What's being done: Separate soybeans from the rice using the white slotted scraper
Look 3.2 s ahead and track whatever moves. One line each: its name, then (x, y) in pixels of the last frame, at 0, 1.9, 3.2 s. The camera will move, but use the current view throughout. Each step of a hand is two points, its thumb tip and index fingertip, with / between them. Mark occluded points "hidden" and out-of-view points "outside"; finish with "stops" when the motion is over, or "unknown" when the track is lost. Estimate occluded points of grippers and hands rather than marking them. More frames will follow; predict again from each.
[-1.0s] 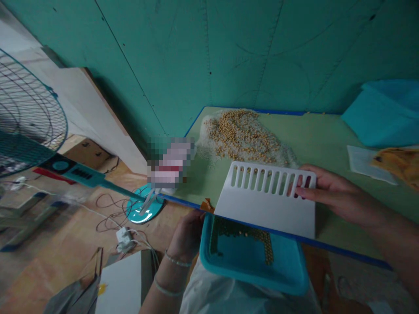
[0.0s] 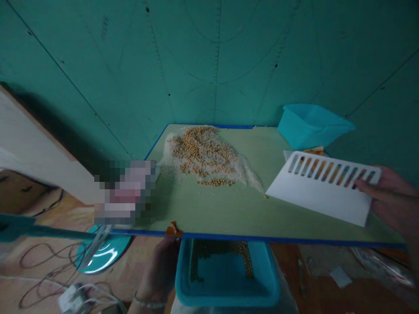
white slotted scraper: hidden (285, 198) (250, 204)
teal plastic tub with soybeans: (227, 272) (227, 267) (214, 266)
left hand: (183, 235)/(183, 228) (182, 233)/(179, 226) (169, 236)/(169, 237)

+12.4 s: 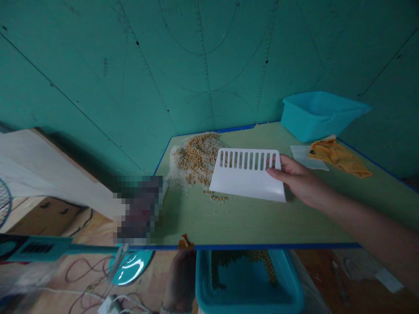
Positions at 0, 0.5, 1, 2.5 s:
white slotted scraper: (248, 174) (245, 176) (245, 180) (242, 192)
teal plastic tub with soybeans: (247, 280) (246, 279) (246, 280) (239, 266)
left hand: (191, 245)/(193, 241) (193, 247)/(195, 240) (192, 248)/(195, 237) (180, 233)/(188, 230)
right hand: (263, 169)/(261, 163) (261, 172)/(259, 166) (259, 174)/(258, 169) (259, 183)/(250, 175)

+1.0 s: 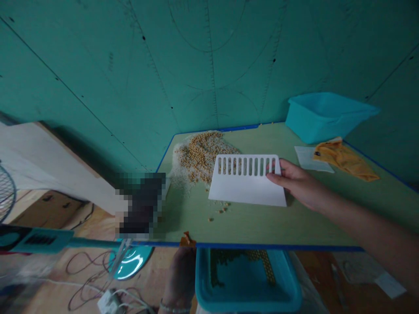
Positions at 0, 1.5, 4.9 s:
white slotted scraper: (248, 180) (245, 192) hidden
teal plastic tub with soybeans: (247, 279) (239, 265) (244, 275)
left hand: (193, 245)/(197, 235) (181, 231)/(189, 227) (195, 247)/(190, 235)
right hand: (263, 174)/(262, 169) (263, 183)/(254, 175) unknown

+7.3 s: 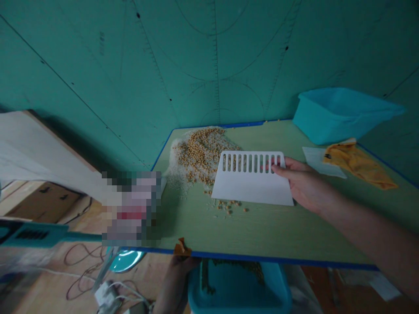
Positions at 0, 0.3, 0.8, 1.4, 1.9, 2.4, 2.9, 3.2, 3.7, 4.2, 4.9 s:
white slotted scraper: (253, 177) (250, 183) (247, 186) (244, 195) (243, 201) (242, 212) (243, 228) (240, 200) (236, 214) (251, 170) (243, 178)
teal plastic tub with soybeans: (239, 286) (241, 287) (242, 287) (241, 288) (246, 291) (251, 294) (249, 294) (236, 287) (213, 284) (235, 291) (234, 291)
left hand: (199, 254)/(195, 243) (202, 256)/(196, 244) (204, 259)/(201, 242) (204, 256)/(200, 240) (207, 260)/(203, 244) (208, 260)/(205, 241) (207, 262)/(205, 242) (196, 258)/(193, 243) (180, 260)/(174, 248) (198, 266)/(195, 243) (198, 265)/(195, 243)
right hand: (268, 166)/(267, 163) (266, 170)/(264, 167) (263, 175)/(261, 171) (258, 182)/(254, 176) (256, 187)/(252, 180) (257, 202)/(257, 192) (261, 219)/(263, 208) (259, 195)/(262, 185) (251, 201)/(252, 194) (266, 164)/(272, 159) (257, 170)/(262, 165)

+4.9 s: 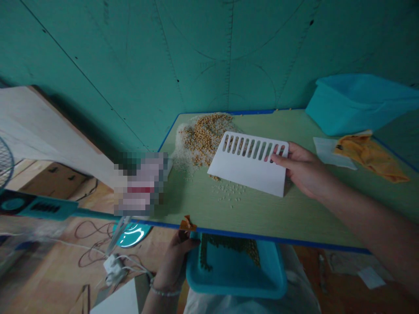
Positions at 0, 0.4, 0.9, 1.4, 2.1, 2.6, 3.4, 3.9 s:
white slotted scraper: (251, 163) (250, 166) (231, 161) (206, 165) (216, 183) (236, 199) (296, 169) (307, 164)
teal plastic tub with soybeans: (236, 264) (232, 263) (223, 258) (219, 260) (227, 265) (241, 270) stops
left hand: (203, 240)/(200, 222) (201, 240)/(198, 223) (191, 239)/(186, 222) (186, 244)/(184, 218) (192, 244)/(190, 221) (203, 245)/(197, 236) (207, 244)/(205, 226) (207, 243)/(204, 222)
right hand: (266, 155)/(271, 151) (266, 156)/(270, 152) (247, 152)/(250, 147) (218, 152)/(217, 145) (227, 165)/(228, 158) (248, 183)/(247, 176) (321, 160)/(322, 154) (333, 153)/(334, 149)

